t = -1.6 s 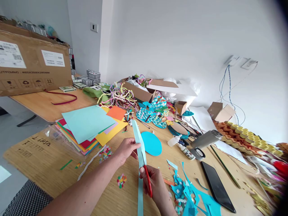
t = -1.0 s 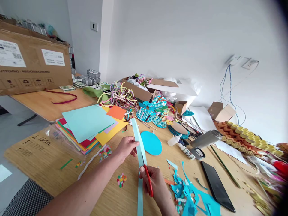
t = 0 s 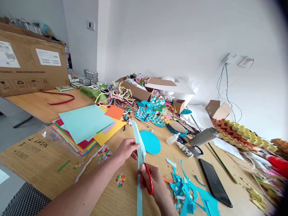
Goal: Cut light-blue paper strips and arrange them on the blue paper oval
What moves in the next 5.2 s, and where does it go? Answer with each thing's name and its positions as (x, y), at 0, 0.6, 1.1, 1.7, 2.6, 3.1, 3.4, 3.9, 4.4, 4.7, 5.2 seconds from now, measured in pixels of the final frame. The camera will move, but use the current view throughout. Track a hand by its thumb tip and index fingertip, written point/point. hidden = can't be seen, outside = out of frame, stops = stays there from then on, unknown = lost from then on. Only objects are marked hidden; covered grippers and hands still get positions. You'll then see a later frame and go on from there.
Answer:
light-blue paper strip: (139, 147) (139, 147) (139, 147) (140, 150) (140, 150) (140, 151) (140, 151) (141, 152) stops

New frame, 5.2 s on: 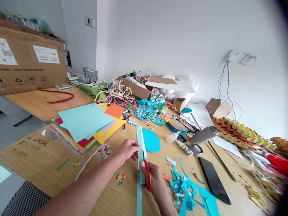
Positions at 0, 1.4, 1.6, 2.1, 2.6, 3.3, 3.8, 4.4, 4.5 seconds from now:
light-blue paper strip: (141, 153) (141, 156) (141, 156) (141, 157) (140, 158) (141, 159) stops

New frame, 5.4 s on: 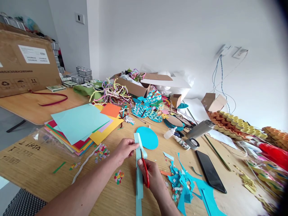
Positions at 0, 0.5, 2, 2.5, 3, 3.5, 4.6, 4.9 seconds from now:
light-blue paper strip: (138, 162) (138, 162) (139, 166) (139, 166) (139, 170) stops

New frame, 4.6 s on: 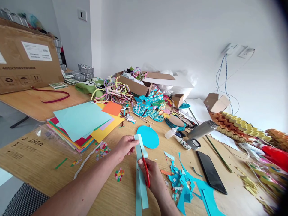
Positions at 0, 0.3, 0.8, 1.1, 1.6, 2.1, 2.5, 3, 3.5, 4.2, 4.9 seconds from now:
light-blue paper strip: (140, 170) (140, 169) (140, 169) (140, 170) (140, 171) (141, 172) (141, 172) (141, 174) (141, 175) stops
left hand: (141, 141)/(139, 144) (143, 142)/(140, 145) (143, 144)/(141, 147) (144, 144)/(141, 147) (144, 143)/(139, 147) (144, 145)/(140, 149) (144, 143)/(139, 147) (144, 144)/(138, 147) (144, 145)/(139, 148) stops

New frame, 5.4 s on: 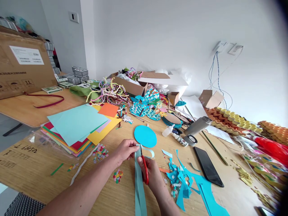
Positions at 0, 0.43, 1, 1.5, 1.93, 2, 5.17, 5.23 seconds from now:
red-handled scissors: (144, 161) (144, 161) (178, 169) (166, 215) outside stops
light-blue paper strip: (139, 177) (139, 177) (136, 157) (142, 186) (139, 180) (139, 180) (143, 175) (143, 175)
large light-blue paper sheet: (77, 123) (77, 123) (77, 123) (77, 123) (77, 123) (77, 123) (58, 102) (53, 98)
left hand: (143, 147)/(138, 150) (143, 148)/(139, 150) (131, 135)/(129, 137) (143, 149)/(139, 148) (140, 149)/(138, 150) (140, 149)/(138, 150) (27, 102)/(31, 103) (18, 99)/(23, 100)
right hand: (136, 157)/(141, 169) (137, 157)/(140, 168) (167, 160)/(165, 168) outside/(167, 213) (167, 201)/(165, 200) (164, 187)/(162, 187) unknown

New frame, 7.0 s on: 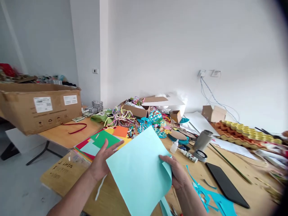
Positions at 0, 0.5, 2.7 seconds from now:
large light-blue paper sheet: (141, 171) (151, 165) (138, 141)
left hand: (112, 140)/(126, 142) (137, 153)/(138, 156) unknown
right hand: (160, 157)/(160, 155) (184, 148)/(166, 151) (159, 157)/(159, 162)

